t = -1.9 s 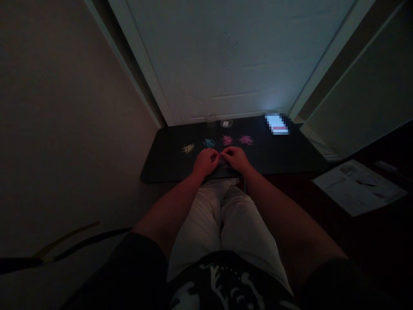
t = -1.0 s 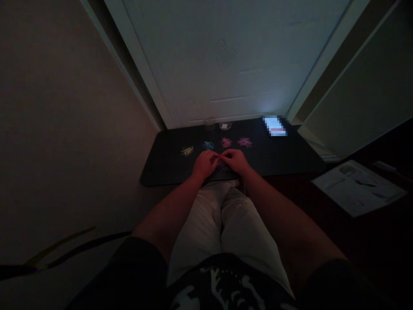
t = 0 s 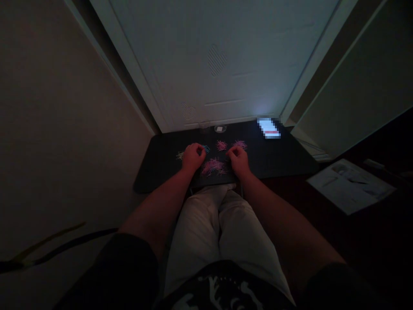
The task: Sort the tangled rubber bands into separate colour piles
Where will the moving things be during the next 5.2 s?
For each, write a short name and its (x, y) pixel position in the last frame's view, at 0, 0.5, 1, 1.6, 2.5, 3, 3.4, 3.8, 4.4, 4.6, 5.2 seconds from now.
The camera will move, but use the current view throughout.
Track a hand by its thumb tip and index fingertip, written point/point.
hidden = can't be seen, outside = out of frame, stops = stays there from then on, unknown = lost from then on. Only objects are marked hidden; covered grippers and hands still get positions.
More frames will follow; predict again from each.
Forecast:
left hand: (203, 151)/(203, 151) (198, 154)/(199, 152) (199, 168)/(202, 164) (202, 165)/(202, 166) stops
right hand: (228, 152)/(229, 154) (227, 150)/(228, 152) (231, 148)/(232, 151) (222, 163)/(221, 163) (215, 167)/(213, 169) (216, 163)/(216, 165) (220, 160)/(219, 161) (223, 156)/(223, 156) (228, 152)/(229, 153) (226, 153)/(227, 153) (220, 162)/(216, 160)

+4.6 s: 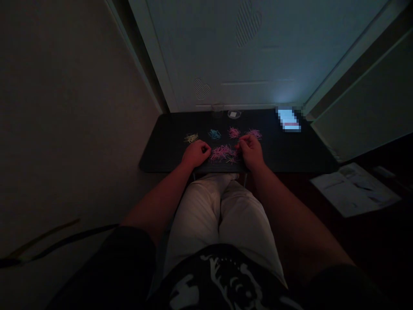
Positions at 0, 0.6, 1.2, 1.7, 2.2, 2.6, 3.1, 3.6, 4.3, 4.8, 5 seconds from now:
left hand: (210, 150)/(209, 151) (210, 150)/(210, 151) (214, 151)/(214, 145) (225, 151)/(226, 149) (221, 148)/(223, 146) (221, 151)/(223, 148) (224, 154)/(226, 148) (223, 151)/(223, 151) stops
right hand: (239, 140)/(240, 141) (230, 150)/(226, 147) (229, 150)/(228, 149) stops

